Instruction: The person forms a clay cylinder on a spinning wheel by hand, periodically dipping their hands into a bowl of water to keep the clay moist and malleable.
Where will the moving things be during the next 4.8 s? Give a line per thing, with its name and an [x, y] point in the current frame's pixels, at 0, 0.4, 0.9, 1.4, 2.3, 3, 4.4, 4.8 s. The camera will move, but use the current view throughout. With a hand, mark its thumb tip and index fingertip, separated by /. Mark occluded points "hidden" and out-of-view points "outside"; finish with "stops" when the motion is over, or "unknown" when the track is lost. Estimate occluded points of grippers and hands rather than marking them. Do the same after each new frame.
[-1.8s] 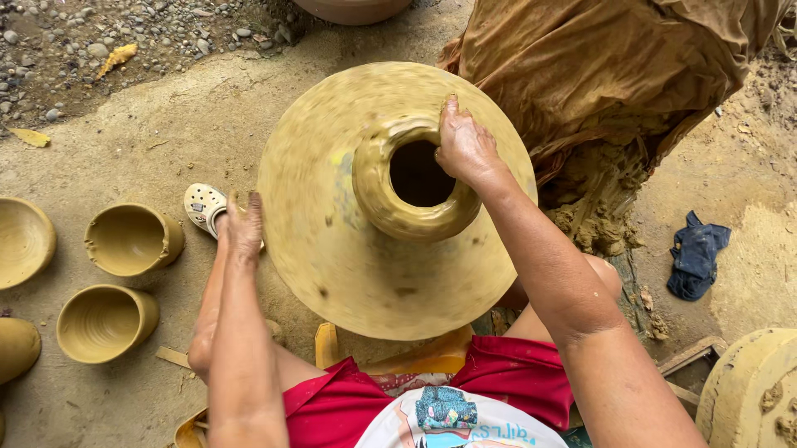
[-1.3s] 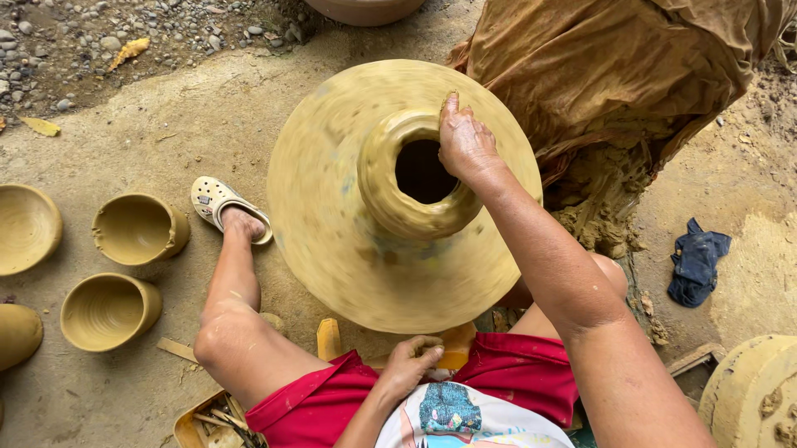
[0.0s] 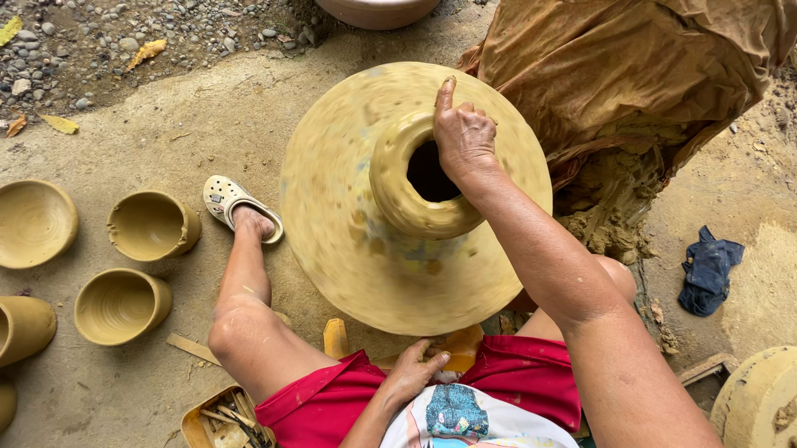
left hand: [445, 354]/[441, 342] [445, 357]/[439, 340] [316, 184]/[281, 168] [331, 266]/[285, 268] [343, 276]/[309, 280] [432, 342]/[423, 340] [443, 349]/[441, 339] [443, 352]/[441, 340]

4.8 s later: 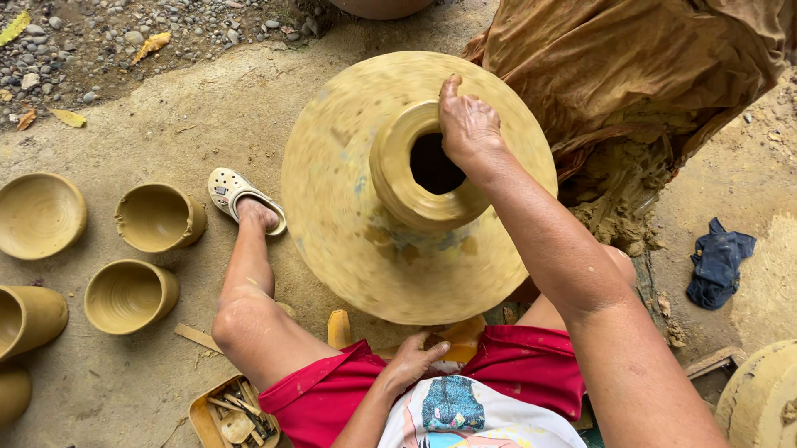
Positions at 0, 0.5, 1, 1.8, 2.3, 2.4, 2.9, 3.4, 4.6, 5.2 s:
clay-stained orange rag: hidden hidden hidden hidden hidden hidden [582, 351] [582, 351] [585, 344] [658, 389]
left hand: [448, 344]/[446, 332] [303, 194]/[267, 189] [288, 229]/[272, 225] [450, 341]/[446, 322] [444, 339]/[437, 322] [442, 338]/[434, 321] [417, 335]/[399, 317] [405, 347]/[399, 326] [407, 338]/[399, 315] [400, 334]/[394, 311]
right hand: [458, 131]/[460, 72] [463, 149]/[482, 98] [461, 151]/[486, 99] [435, 142]/[492, 90] [435, 142]/[494, 95] [435, 140]/[495, 97] [625, 222]/[640, 222] [529, 385]/[525, 383] [563, 364]/[571, 353] [619, 376]/[621, 364]

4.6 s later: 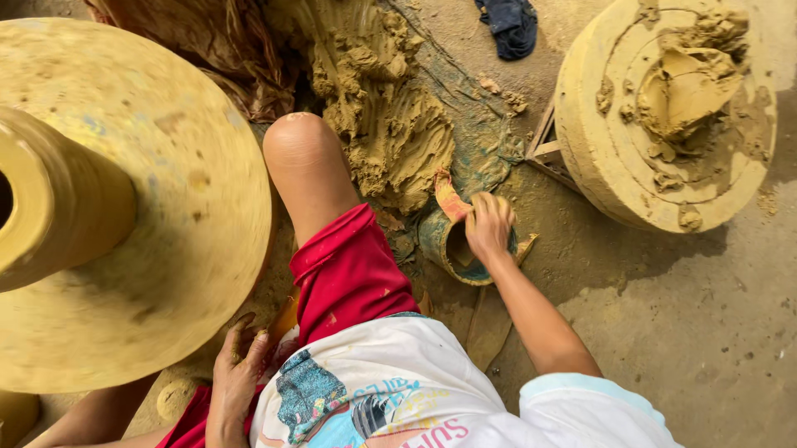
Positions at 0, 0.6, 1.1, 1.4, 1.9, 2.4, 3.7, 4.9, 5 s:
clay-stained orange rag: [450, 199] [501, 202] [432, 71] outside stops
left hand: [263, 334]/[253, 317] [261, 333]/[250, 315] [263, 335]/[249, 313] [259, 346]/[242, 324] [259, 350]/[243, 328] [256, 353]/[241, 331] [241, 353]/[225, 324] [546, 270]/[547, 263] [562, 263]/[561, 256]
right hand: [470, 222]/[471, 207] [500, 201]/[500, 188] [462, 267]/[457, 262] [456, 262]/[452, 257] [457, 259]/[455, 255] [457, 260]/[456, 257] [473, 230]/[474, 229] [480, 283]/[490, 264] [475, 276]/[483, 256]

